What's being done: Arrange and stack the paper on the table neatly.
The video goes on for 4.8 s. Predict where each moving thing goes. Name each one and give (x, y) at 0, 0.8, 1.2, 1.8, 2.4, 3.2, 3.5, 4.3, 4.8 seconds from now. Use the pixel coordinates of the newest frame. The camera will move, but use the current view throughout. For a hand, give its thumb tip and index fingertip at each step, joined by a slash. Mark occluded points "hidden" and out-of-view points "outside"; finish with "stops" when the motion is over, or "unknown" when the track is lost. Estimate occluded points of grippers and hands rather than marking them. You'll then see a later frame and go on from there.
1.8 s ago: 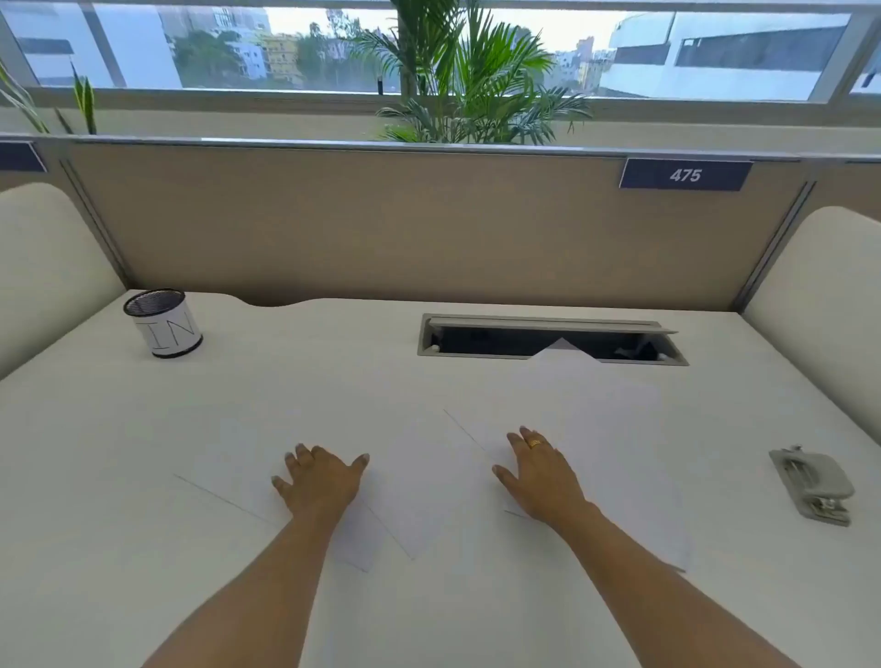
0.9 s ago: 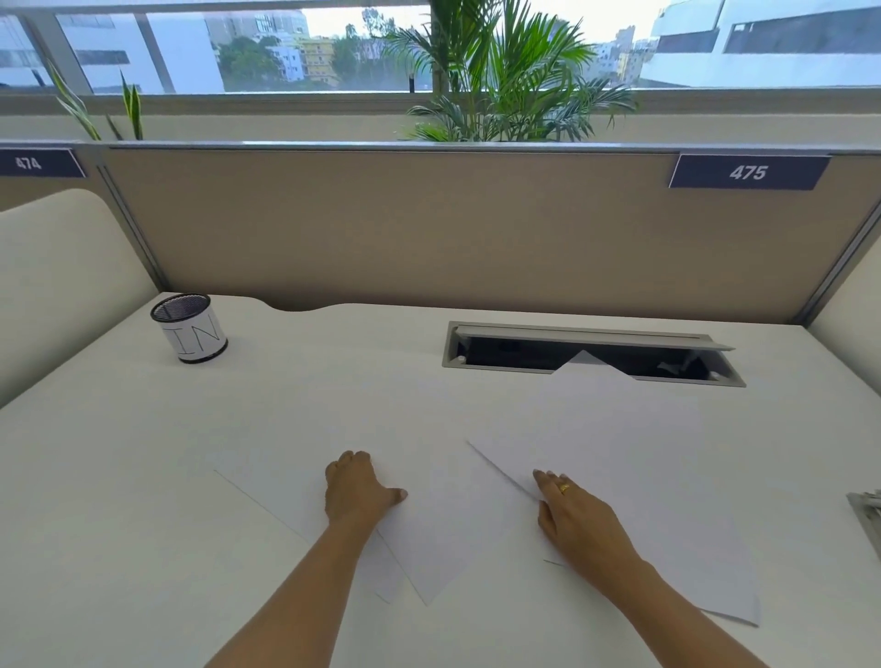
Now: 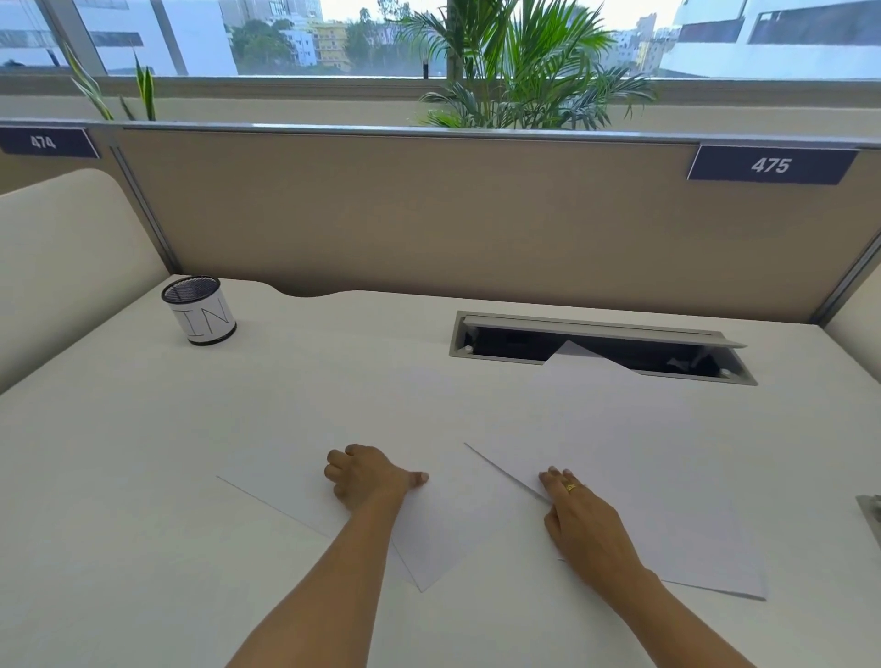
white paper sheets: (379, 475) (434, 497) (439, 501) (416, 497) (395, 503) (410, 478) (422, 483) (452, 502) (457, 494)
white paper sheet: (585, 434) (571, 436) (570, 436) (571, 437) (579, 438) (584, 439) (567, 440) (460, 460) (465, 452)
white paper sheet: (654, 482) (654, 482) (654, 482) (654, 482) (654, 482) (654, 482) (654, 482) (654, 482) (626, 468)
left hand: (426, 471)/(356, 461) (409, 477)/(372, 442) (416, 477)/(346, 455) (391, 462)/(292, 444) (372, 482)/(286, 444) (362, 468)/(354, 460) (371, 467)/(365, 460) (406, 486)/(400, 467) (401, 481)/(401, 459)
right hand: (555, 499)/(541, 460) (562, 509)/(539, 485) (560, 508)/(534, 481) (561, 509)/(534, 483) (548, 522)/(541, 490) (572, 568)/(548, 513) (569, 536)/(548, 515) (509, 558)/(493, 538) (683, 489)/(713, 470)

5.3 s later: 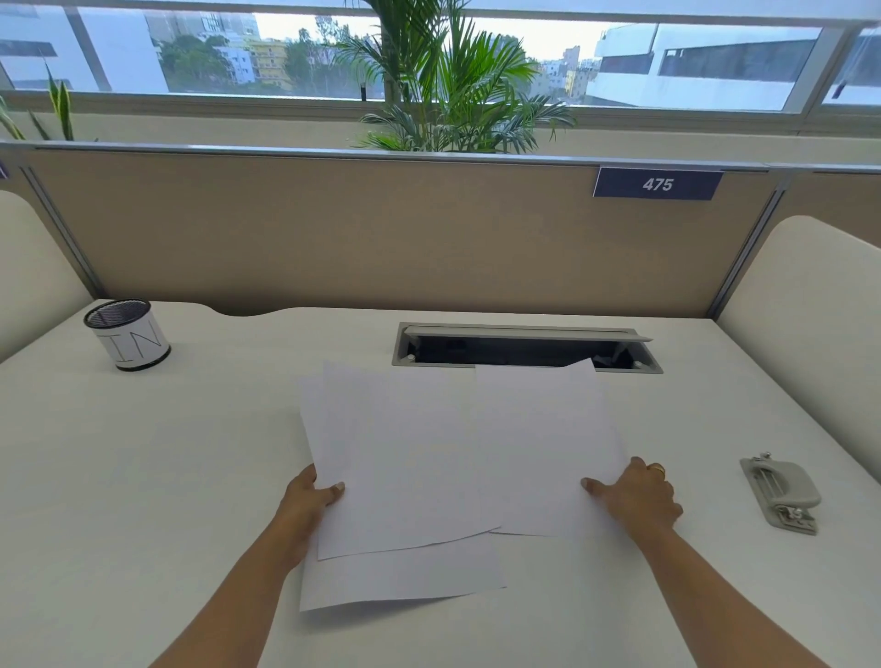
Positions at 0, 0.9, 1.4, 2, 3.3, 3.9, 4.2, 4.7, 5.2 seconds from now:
white paper sheets: (399, 493) (379, 487) (346, 442) (430, 439) (447, 400) (457, 417) stops
white paper sheet: (405, 452) (381, 449) (349, 399) (428, 408) hidden hidden hidden hidden hidden
white paper sheet: (551, 448) (536, 395) (526, 411) (510, 414) hidden hidden hidden hidden hidden
left hand: (343, 488)/(341, 468) (324, 487)/(320, 468) (284, 444)/(289, 425) (356, 442)/(369, 430) (396, 420)/(393, 395) (409, 419)/(404, 404) (407, 417)/(398, 381) (410, 419)/(407, 398) (416, 419)/(408, 402)
right hand: (585, 480)/(631, 475) (597, 389)/(596, 382) (592, 409)/(580, 410) (534, 433)/(519, 441) (504, 417)/(505, 408) stops

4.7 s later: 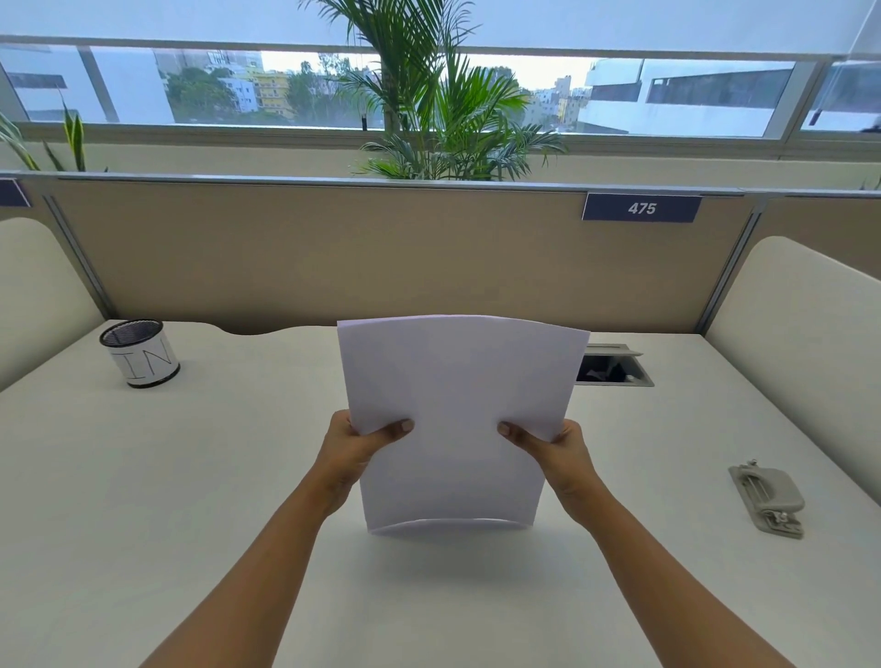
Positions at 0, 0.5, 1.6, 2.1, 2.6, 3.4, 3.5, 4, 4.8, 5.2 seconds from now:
white paper sheets: (457, 421) (457, 420) (458, 412) (461, 425) (416, 386) (410, 380) (412, 388) (463, 404) (444, 436) (447, 430)
left hand: (412, 426)/(409, 408) (417, 426)/(411, 411) (412, 418)/(407, 405) (414, 429)/(413, 419) (381, 414)/(377, 395) (387, 415)/(379, 401) (392, 423)/(383, 408) (367, 458)/(360, 432) (376, 450)/(364, 422) (374, 446)/(362, 419)
right hand: (496, 426)/(501, 417) (497, 427)/(503, 419) (494, 424)/(504, 417) (491, 442)/(500, 433) (523, 445)/(513, 443) (510, 442)/(501, 423) (497, 445)/(495, 421) (549, 433)/(545, 424) (531, 444)/(529, 430) (531, 442)/(530, 433)

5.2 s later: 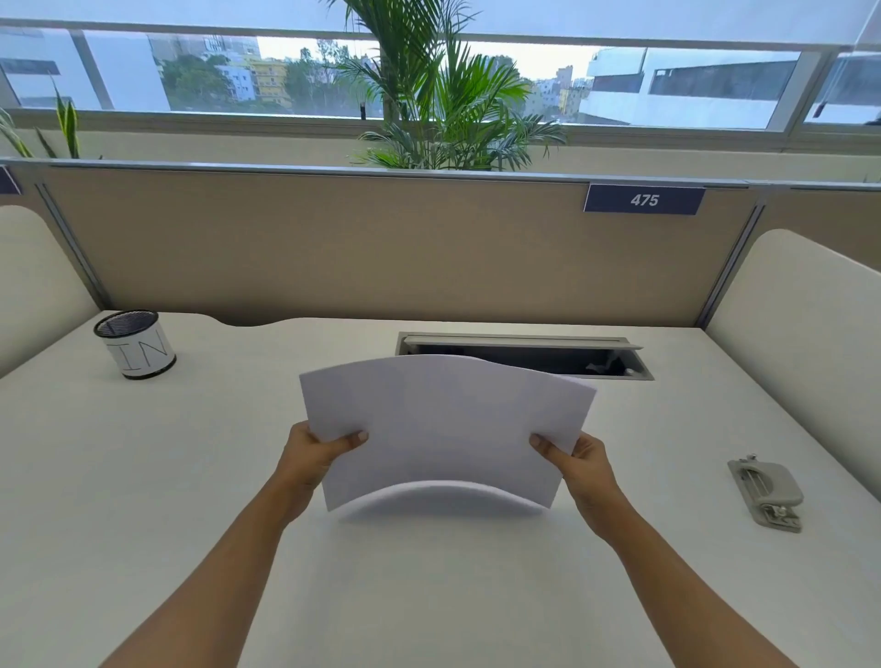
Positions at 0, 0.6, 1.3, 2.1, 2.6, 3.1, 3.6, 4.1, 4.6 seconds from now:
white paper sheets: (446, 423) (447, 440) (441, 384) (454, 394) (443, 409) (446, 404) (425, 383) (415, 366) (452, 395)
left hand: (373, 439)/(361, 412) (372, 438)/(362, 418) (364, 415)/(359, 399) (383, 425)/(388, 409) (388, 426)/(390, 422) (393, 416)/(393, 413) (375, 405)/(380, 396) (378, 406)/(375, 389) (341, 424)/(336, 401)
right hand: (531, 435)/(530, 427) (530, 445)/(533, 435) (534, 439)/(530, 435) (509, 424)/(505, 414) (497, 428)/(495, 424) (498, 423)/(497, 419) (505, 440)/(502, 431) (494, 441)/(493, 424) (544, 430)/(544, 425)

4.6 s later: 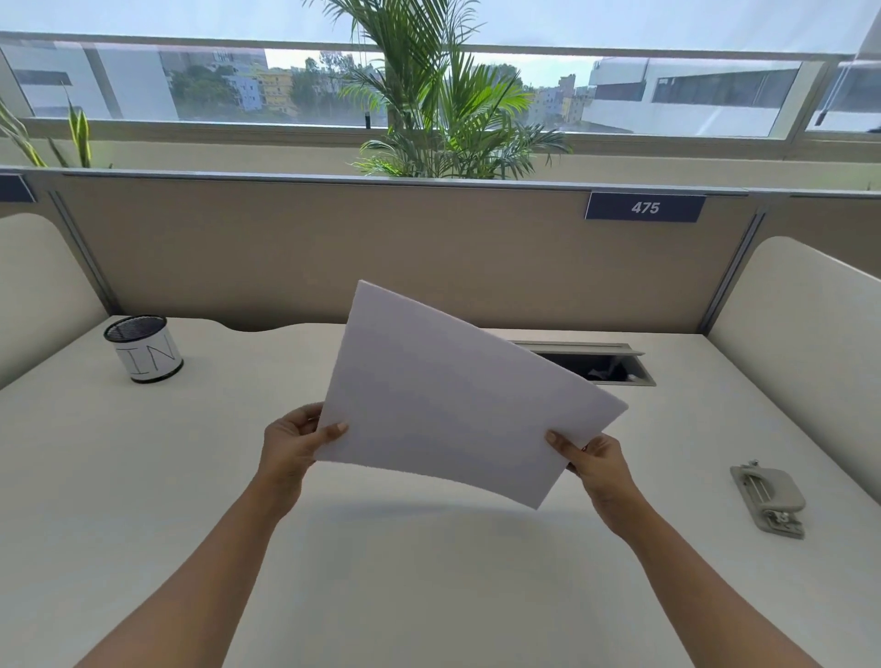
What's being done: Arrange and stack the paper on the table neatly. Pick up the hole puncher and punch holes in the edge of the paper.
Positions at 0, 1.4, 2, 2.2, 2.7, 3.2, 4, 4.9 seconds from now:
white paper sheets: (454, 399) (447, 445) (431, 419) (437, 425) (474, 452) (485, 471) (510, 466) (514, 473)
left hand: (346, 427)/(340, 404) (369, 452)/(374, 447) (391, 460)/(382, 452) (403, 467)/(397, 463) (383, 491)/(373, 468) (441, 457)/(444, 468) (475, 460)/(472, 464) (479, 465)/(479, 468)
right hand: (545, 435)/(545, 429) (541, 446)/(545, 434) (493, 458)/(481, 460) (492, 465)/(481, 460) (532, 480)/(523, 473) (559, 481)/(546, 474) (654, 458)/(649, 453) (763, 482)/(785, 489)

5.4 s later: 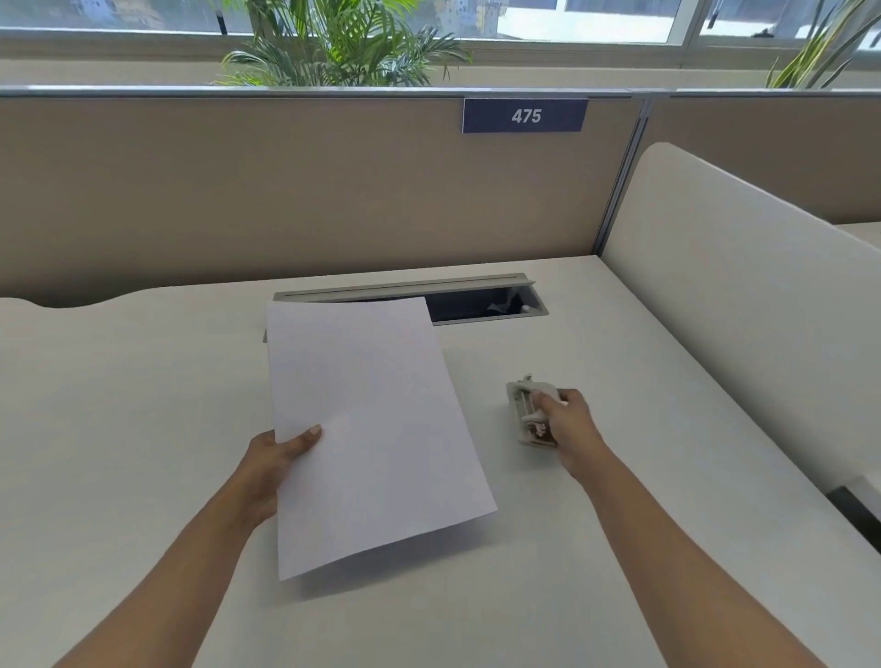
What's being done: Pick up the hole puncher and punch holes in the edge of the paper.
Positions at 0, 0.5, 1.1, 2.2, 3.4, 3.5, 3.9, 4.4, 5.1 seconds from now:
white paper sheets: (368, 424) (336, 443) (332, 435) (340, 434) (358, 455) (362, 465) (372, 471) stops
grey hole puncher: (534, 412) (453, 430) (450, 427) (452, 415) (447, 424) (447, 431) stops
left hand: (322, 427)/(325, 431) (281, 440)/(285, 442) (275, 430)/(279, 433) (285, 427)/(288, 430) (307, 454)/(306, 455) (313, 462)/(312, 464) (323, 471)/(321, 472) (325, 477)/(318, 478) (326, 478)/(320, 479)
right hand: (535, 392)/(541, 393) (451, 412)/(454, 405) (447, 408)/(450, 400) (445, 398)/(454, 391) (435, 408)/(447, 401) (433, 413)/(449, 406) (433, 414)/(449, 408) (439, 422)/(456, 412) (437, 421)/(446, 392)

